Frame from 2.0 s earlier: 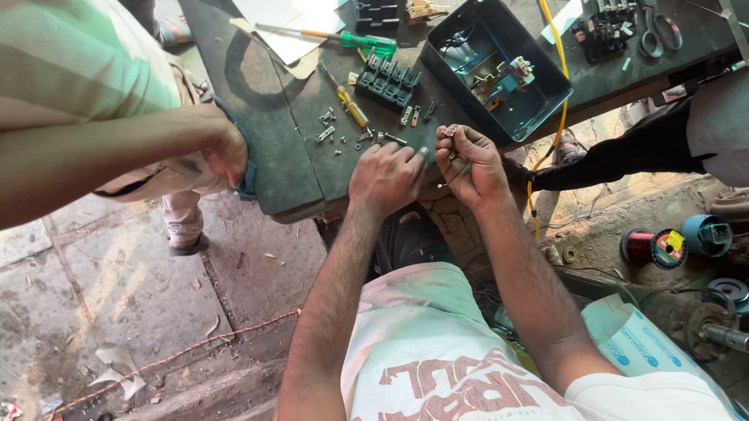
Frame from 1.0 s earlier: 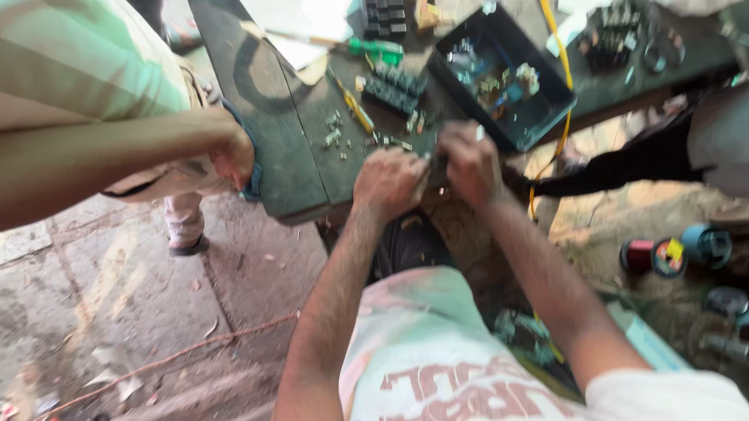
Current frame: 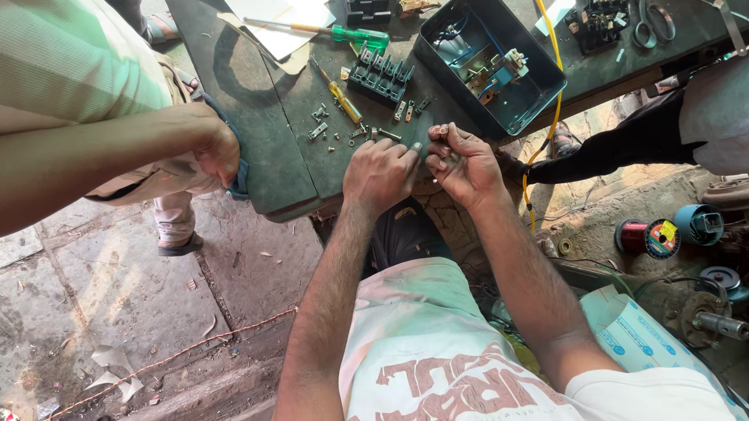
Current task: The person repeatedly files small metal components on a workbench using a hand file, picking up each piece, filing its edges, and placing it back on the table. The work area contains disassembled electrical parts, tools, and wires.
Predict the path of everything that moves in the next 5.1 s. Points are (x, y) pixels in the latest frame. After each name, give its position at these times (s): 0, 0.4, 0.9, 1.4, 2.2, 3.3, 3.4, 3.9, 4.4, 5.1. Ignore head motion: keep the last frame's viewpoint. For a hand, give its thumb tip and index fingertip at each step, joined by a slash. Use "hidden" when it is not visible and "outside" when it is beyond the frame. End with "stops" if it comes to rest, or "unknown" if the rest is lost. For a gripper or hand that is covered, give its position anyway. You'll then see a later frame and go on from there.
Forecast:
small copper contact strip: (442, 130) (424, 140) (427, 117) hidden hidden (397, 110) stops
small copper contact strip: (399, 111) (399, 111) (399, 111) (394, 112) (377, 133) (422, 138) (420, 139) (419, 144) (415, 120) (416, 121)
right hand: (455, 124)/(444, 132) (427, 135)/(427, 129) (429, 128)/(430, 124) (404, 118)/(398, 102) (387, 131)/(383, 124) (423, 142)/(425, 132) (421, 146)/(422, 137) (422, 139)/(422, 132) stops

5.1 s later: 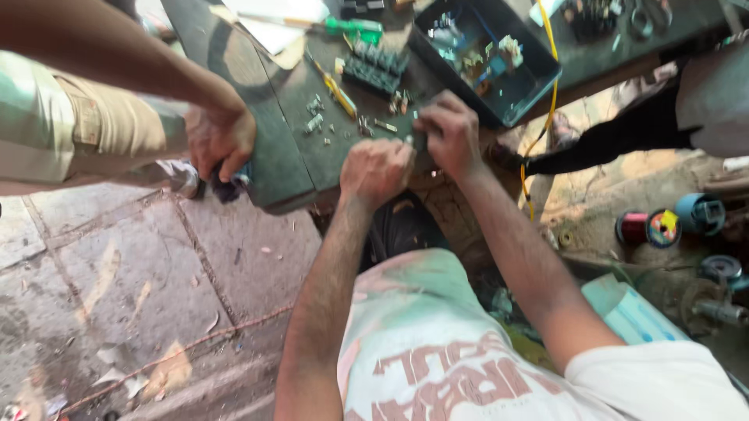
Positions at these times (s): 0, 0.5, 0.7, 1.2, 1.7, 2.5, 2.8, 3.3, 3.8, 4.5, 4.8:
small copper contact strip: (415, 115) (421, 126) (417, 112) (422, 123) (429, 134) (420, 138) (424, 125) (421, 136) (420, 106) (419, 127) (421, 134)
right hand: (422, 128)/(424, 122) (425, 131)/(425, 125) (424, 127)/(425, 121) (426, 126)/(427, 121) (437, 133)/(434, 128) (424, 134)/(423, 128) (428, 131)/(426, 124) (429, 129)/(425, 123) (428, 121)/(425, 118) (426, 130)/(423, 126) (426, 129)/(424, 126)

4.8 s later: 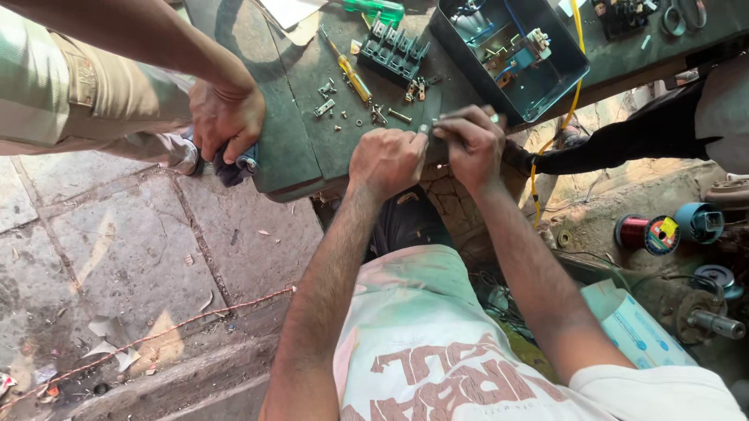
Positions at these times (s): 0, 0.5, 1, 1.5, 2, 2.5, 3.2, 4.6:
small copper contact strip: (435, 122) (448, 124) (443, 119) (436, 117) (432, 118) (433, 121) (439, 106) hidden
left hand: (418, 144)/(414, 146) (417, 145)/(413, 149) (417, 145)/(413, 147) (415, 145)/(414, 144) (416, 140)/(414, 144) (418, 142)/(417, 143) (419, 138)/(417, 142) (422, 133)/(420, 103)
right hand: (441, 117)/(439, 113) (467, 127)/(457, 128) (454, 118)/(462, 101) (440, 121)/(437, 105) (435, 122)/(436, 117) (440, 121)/(438, 117) (445, 115)/(441, 110) (315, 113)/(320, 87)

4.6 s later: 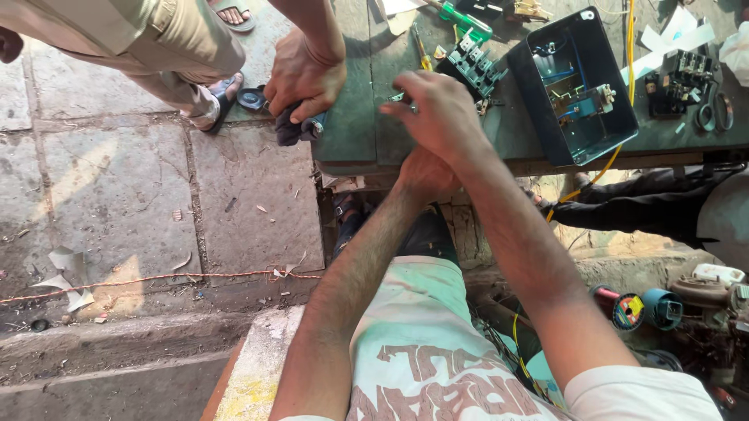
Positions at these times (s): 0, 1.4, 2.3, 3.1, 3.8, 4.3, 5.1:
small silver metal contact: (396, 101) (491, 175) (495, 163) (498, 161) (481, 178) (488, 173) (481, 179)
left hand: (469, 158)/(476, 131) (474, 179)/(483, 167) (466, 176)/(474, 166) (469, 175)/(473, 167) (470, 175)/(472, 167) (468, 174)/(467, 171) (474, 173)/(474, 168)
right hand: (386, 110)/(398, 87) (490, 190)/(496, 174) (487, 187)/(491, 181) (492, 181)/(493, 175) (484, 191)/(489, 182) (485, 187)/(487, 179) (479, 193)/(487, 180)

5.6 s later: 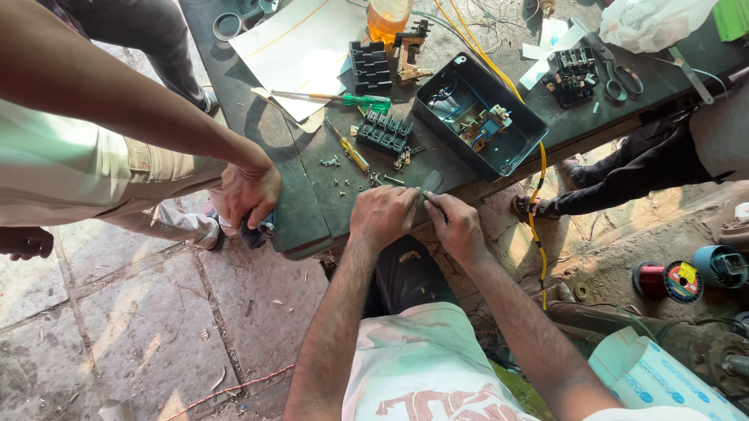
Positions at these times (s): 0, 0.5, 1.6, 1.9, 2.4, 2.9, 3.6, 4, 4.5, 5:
flat grey hand file: (428, 186) (428, 184) (432, 184) (431, 185) (429, 184) (429, 191) (430, 192) (438, 192) stops
small silver metal contact: (425, 195) (429, 189) (431, 190) (436, 183) (426, 192) (423, 204) (434, 194) (440, 188) (435, 207) (430, 209)
left hand: (414, 201)/(413, 193) (413, 203)/(413, 191) (416, 205)/(417, 191) (416, 203)/(415, 191) (414, 203)/(417, 189) (414, 203)/(414, 198) (415, 209)/(419, 197) (423, 207)/(425, 197) stops
right hand: (428, 202)/(430, 193) (430, 203)/(430, 197) (440, 202)/(435, 200) (442, 200)/(440, 201) (442, 204)/(431, 197) (432, 209)/(431, 207) (442, 208)/(439, 206) (443, 201)/(443, 191) (442, 213)/(439, 203) (443, 218)/(436, 209)

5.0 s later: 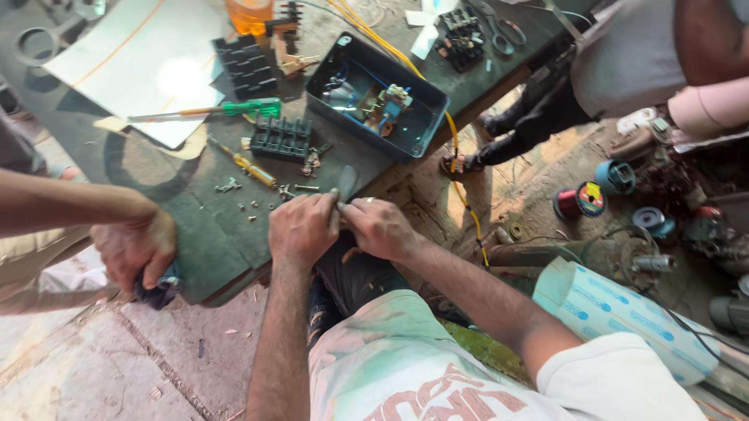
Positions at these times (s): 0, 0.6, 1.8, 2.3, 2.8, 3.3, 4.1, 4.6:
small silver metal contact: (339, 205) hidden (338, 189) (336, 191) (337, 189) (343, 185) (338, 198) (336, 203)
right hand: (356, 209)/(345, 203) (347, 218)/(345, 215) (351, 204)/(344, 198) (343, 200)/(338, 188) (343, 203)/(340, 194) (348, 201)/(345, 192) (345, 205)/(342, 196) (342, 207)/(342, 202)

